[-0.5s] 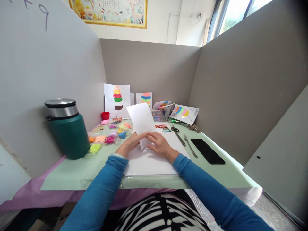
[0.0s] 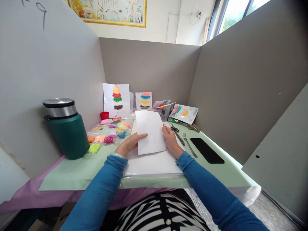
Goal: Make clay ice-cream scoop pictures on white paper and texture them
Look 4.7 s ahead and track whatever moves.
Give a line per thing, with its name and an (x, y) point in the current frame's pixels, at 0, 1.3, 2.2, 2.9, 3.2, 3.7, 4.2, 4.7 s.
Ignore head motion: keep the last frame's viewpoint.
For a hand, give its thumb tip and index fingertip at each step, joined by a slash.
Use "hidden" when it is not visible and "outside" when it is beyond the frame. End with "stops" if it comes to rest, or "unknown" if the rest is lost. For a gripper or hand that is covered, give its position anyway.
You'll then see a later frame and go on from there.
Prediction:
white paper sheet with clay scoop picture on one side: (151, 132) (149, 145) (152, 145) (152, 145) (152, 145) (155, 147) stops
gray pen: (180, 139) (180, 139) (177, 134) (170, 128) (171, 127) (173, 127) (168, 123) (162, 131)
left hand: (148, 134)/(148, 133) (119, 135)/(115, 133) (142, 140)/(143, 140) (147, 143)/(147, 139) (148, 142)/(147, 142) (157, 144)/(157, 139) (159, 148)/(159, 143) (141, 133)/(142, 131)

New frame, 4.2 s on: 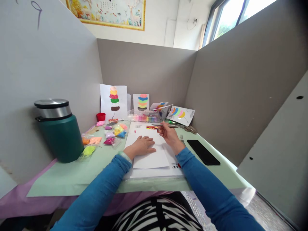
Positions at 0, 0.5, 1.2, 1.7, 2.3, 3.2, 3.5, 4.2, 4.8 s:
gray pen: (165, 126) (159, 133) (159, 134) (161, 131) (158, 132) (158, 132) (158, 133) (156, 135) (152, 140)
left hand: (156, 151)/(156, 145) (138, 135)/(138, 133) (139, 141)/(140, 135) stops
right hand: (163, 123)/(161, 125) (153, 130)/(153, 131) (152, 133)/(153, 134) (154, 130)/(154, 134) (154, 133)/(152, 135) (154, 134)/(152, 136) (153, 135)/(153, 137) (153, 138)/(152, 140) (150, 145)/(149, 147)

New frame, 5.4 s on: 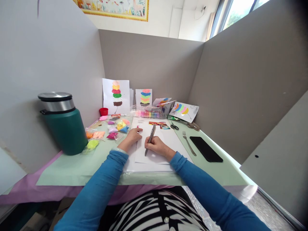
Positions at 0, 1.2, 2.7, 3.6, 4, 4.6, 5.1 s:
right hand: (146, 146)/(147, 148) (146, 143)/(147, 146) (142, 149)/(144, 151) stops

